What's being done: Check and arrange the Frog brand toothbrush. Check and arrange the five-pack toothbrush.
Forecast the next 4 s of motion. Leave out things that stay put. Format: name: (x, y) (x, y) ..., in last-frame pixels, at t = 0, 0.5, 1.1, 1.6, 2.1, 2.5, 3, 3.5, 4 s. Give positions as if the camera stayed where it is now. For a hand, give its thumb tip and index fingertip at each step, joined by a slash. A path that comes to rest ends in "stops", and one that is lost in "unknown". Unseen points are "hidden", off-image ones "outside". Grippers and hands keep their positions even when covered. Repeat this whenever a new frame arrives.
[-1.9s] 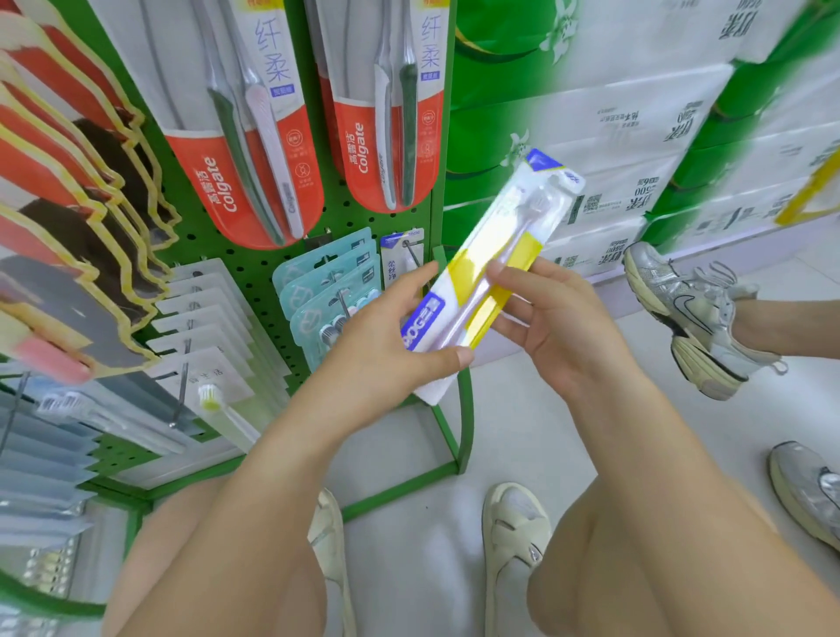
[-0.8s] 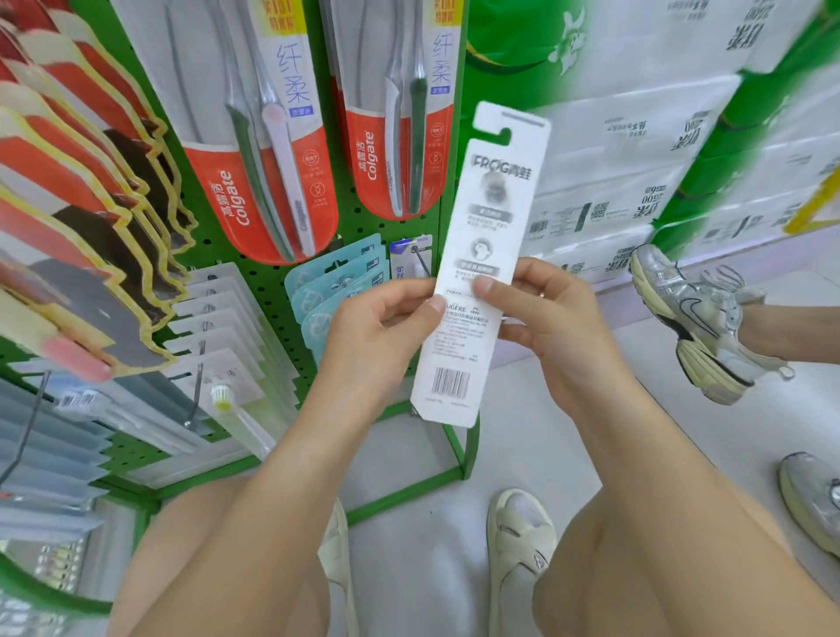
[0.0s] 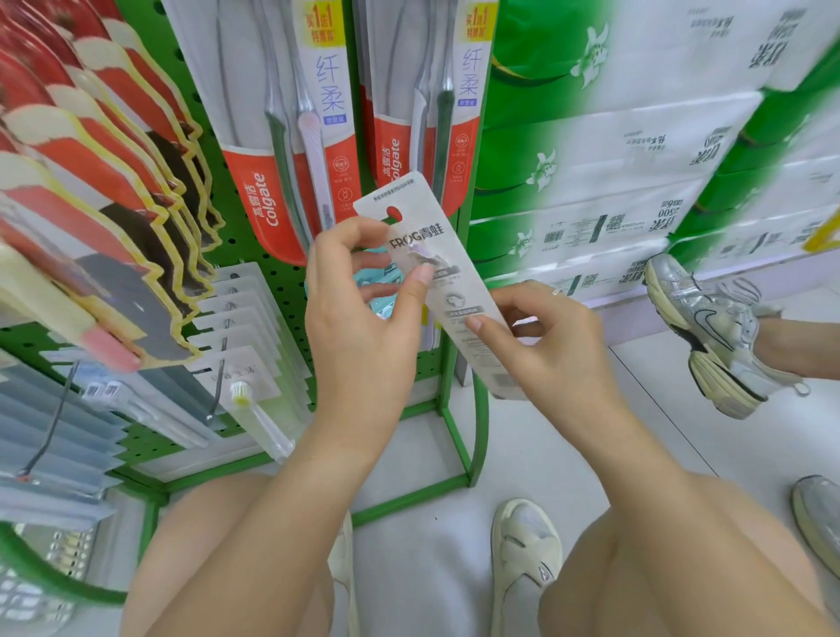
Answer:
Frog single toothbrush pack: (446, 286) (299, 193) outside outside outside outside outside hidden hidden
teal five-pack of toothbrushes: (381, 299) (381, 299) (381, 299) (381, 299) (381, 299) (381, 299) (375, 339) (385, 361) (389, 420)
left hand: (422, 263)/(390, 231) (291, 330)/(170, 258) outside outside outside outside/(7, 507) (339, 339)/(326, 302) (347, 333)/(355, 330) (362, 375)/(367, 384)
right hand: (472, 317)/(461, 306) (282, 290)/(264, 286) outside outside outside (93, 506)/(69, 516) (424, 314)/(416, 294) (443, 299)/(434, 275) (406, 377)/(412, 332)

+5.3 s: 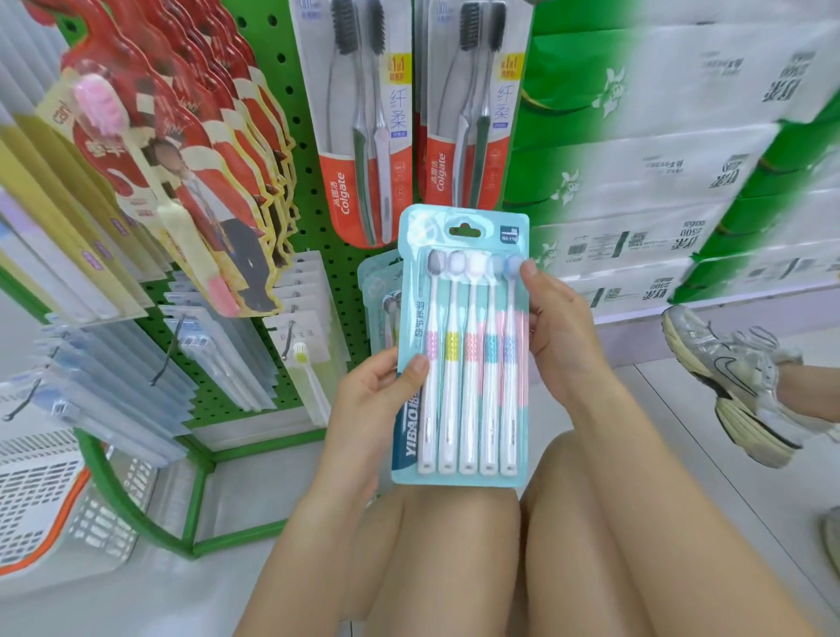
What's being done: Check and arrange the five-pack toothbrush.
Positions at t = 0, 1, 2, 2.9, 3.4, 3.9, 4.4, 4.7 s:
teal five-pack of toothbrushes: (462, 347) (456, 360) (481, 348) (443, 341) (433, 344) (471, 329) (503, 294) (464, 351)
left hand: (425, 360)/(438, 349) (404, 374)/(427, 372) (456, 411)/(460, 357) (370, 387)/(376, 363) (349, 388)/(357, 365) (406, 401)/(412, 361) (419, 393)/(361, 326) (403, 334)/(376, 296)
right hand: (512, 259)/(490, 276) (466, 305)/(509, 233) (503, 285)/(519, 261) (514, 277)/(520, 283) (505, 284)/(505, 280) (583, 245)/(497, 265) (592, 250)/(551, 248) (490, 286)/(471, 278)

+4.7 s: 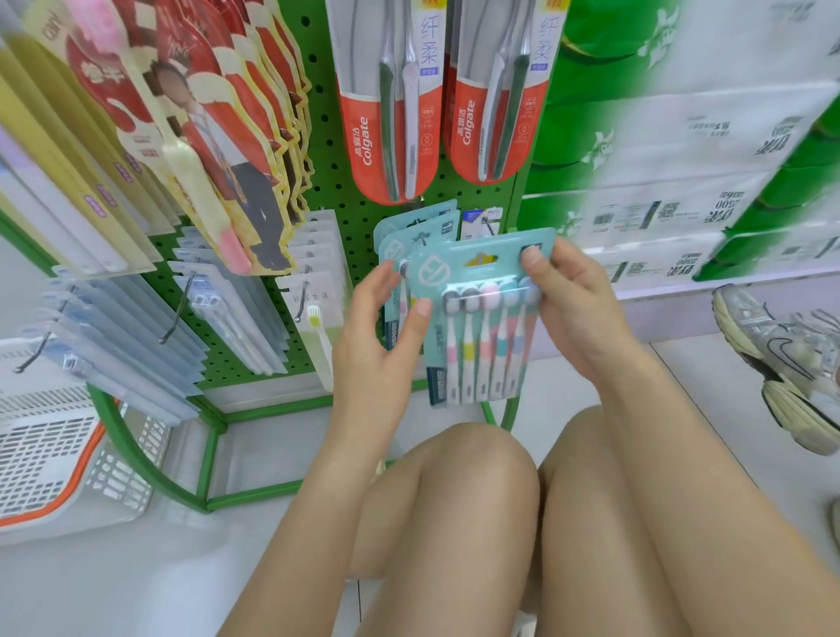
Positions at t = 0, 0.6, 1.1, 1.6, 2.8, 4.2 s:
teal five-pack of toothbrushes: (479, 322) (469, 348) (488, 354) (482, 384) (461, 386) hidden
teal five-pack of toothbrushes: (407, 256) (407, 256) (427, 280) (432, 323) (333, 400) (364, 366)
left hand: (425, 298)/(397, 257) (388, 264)/(393, 254) (406, 248)/(411, 262) (419, 287)/(419, 284) (344, 342)/(348, 346) (351, 276)/(343, 256)
right hand: (521, 250)/(499, 240) (490, 290)/(491, 288) (495, 309)/(495, 308) (488, 345)/(488, 340) (473, 317)/(472, 318) (447, 259)/(453, 295)

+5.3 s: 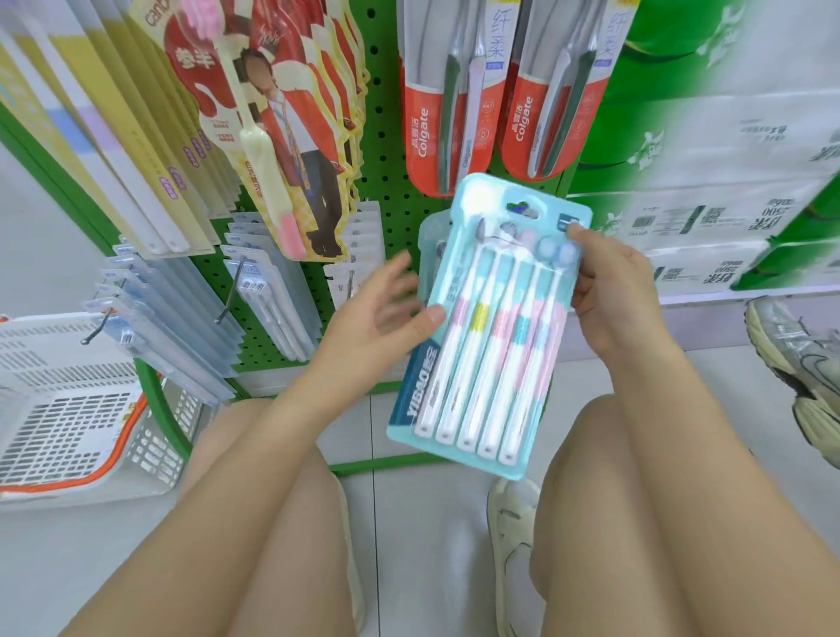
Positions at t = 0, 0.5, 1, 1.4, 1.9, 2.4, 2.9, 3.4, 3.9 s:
teal five-pack of toothbrushes: (488, 326) (499, 298) (540, 286) (525, 297) (496, 227) (514, 310) (506, 320) (497, 306) (506, 303)
left hand: (445, 310)/(422, 254) (441, 342)/(455, 320) (500, 405)/(515, 335) (450, 337)/(505, 301) (423, 287)/(426, 252) (449, 347)/(460, 340) (470, 390)/(479, 352) (472, 354)/(477, 332) (474, 329)/(490, 334)
right hand: (566, 229)/(566, 251) (570, 215)/(539, 223) (593, 217)/(577, 218) (636, 199)/(553, 219) (603, 214)/(585, 206) (599, 223)/(595, 220) (574, 223)/(564, 219) (521, 264)/(524, 235) (537, 241)/(529, 228)

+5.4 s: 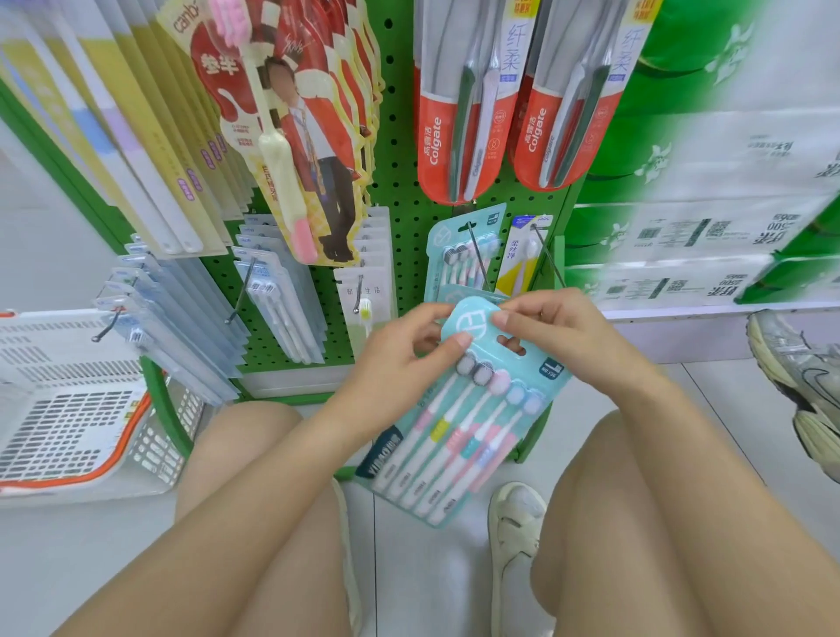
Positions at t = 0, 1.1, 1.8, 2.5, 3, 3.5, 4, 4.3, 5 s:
teal five-pack of toothbrushes: (472, 297) (493, 361) (501, 392) (548, 399) (545, 420) (505, 376) (498, 369) (496, 361) (469, 299)
teal five-pack of toothbrushes: (462, 414) (489, 370) (501, 400) (548, 407) (545, 429) (504, 384) (496, 375) (495, 367) (465, 309)
teal five-pack of toothbrushes: (462, 260) (462, 260) (495, 263) (511, 320) (491, 395) (401, 424) (384, 420) (384, 419) (371, 404)
left hand: (468, 333)/(472, 311) (465, 310)/(475, 305) (446, 254)/(432, 227) (454, 276)/(448, 284) (449, 334)/(445, 346) (368, 367)/(365, 378) (361, 369)/(366, 378) (362, 368)/(365, 377) (365, 357)/(367, 364)
right hand: (492, 316)/(488, 337) (509, 310)/(512, 305) (519, 335)/(515, 323) (564, 347)/(558, 337) (560, 362)/(555, 351) (524, 317)/(522, 311) (521, 309)/(517, 304) (517, 305)/(514, 298) (493, 266)/(500, 242)

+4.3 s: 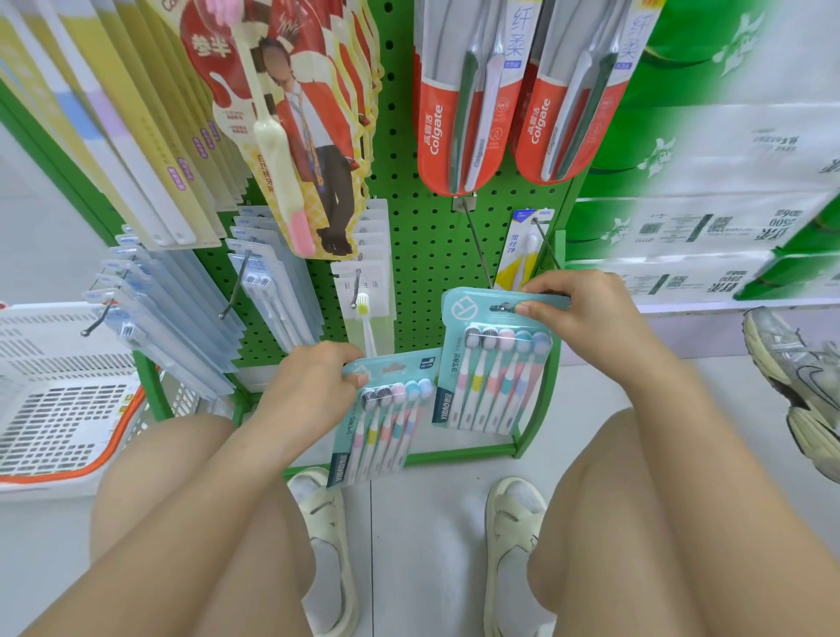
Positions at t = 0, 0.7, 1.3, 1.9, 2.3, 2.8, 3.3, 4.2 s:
teal five-pack of toothbrushes: (496, 357) (469, 294) hidden hidden hidden hidden hidden hidden
teal five-pack of toothbrushes: (495, 364) (461, 302) hidden hidden hidden (466, 267) stops
teal five-pack of toothbrushes: (382, 418) (383, 409) (478, 347) (501, 339) (489, 332) (503, 353) (482, 351) (514, 328)
left hand: (360, 364)/(363, 373) (362, 353)/(365, 360) (435, 250)/(445, 250) (484, 330)/(494, 318) (472, 320)/(476, 311) (474, 320)/(465, 316) (518, 325)/(454, 267) (471, 329)/(475, 321)
right hand: (518, 301)/(515, 293) (494, 261)/(501, 236) (529, 248)/(537, 304) (571, 231)/(573, 214) (518, 282)/(526, 248) (589, 237)/(559, 268) (530, 255)/(525, 310) (616, 228)/(584, 247)

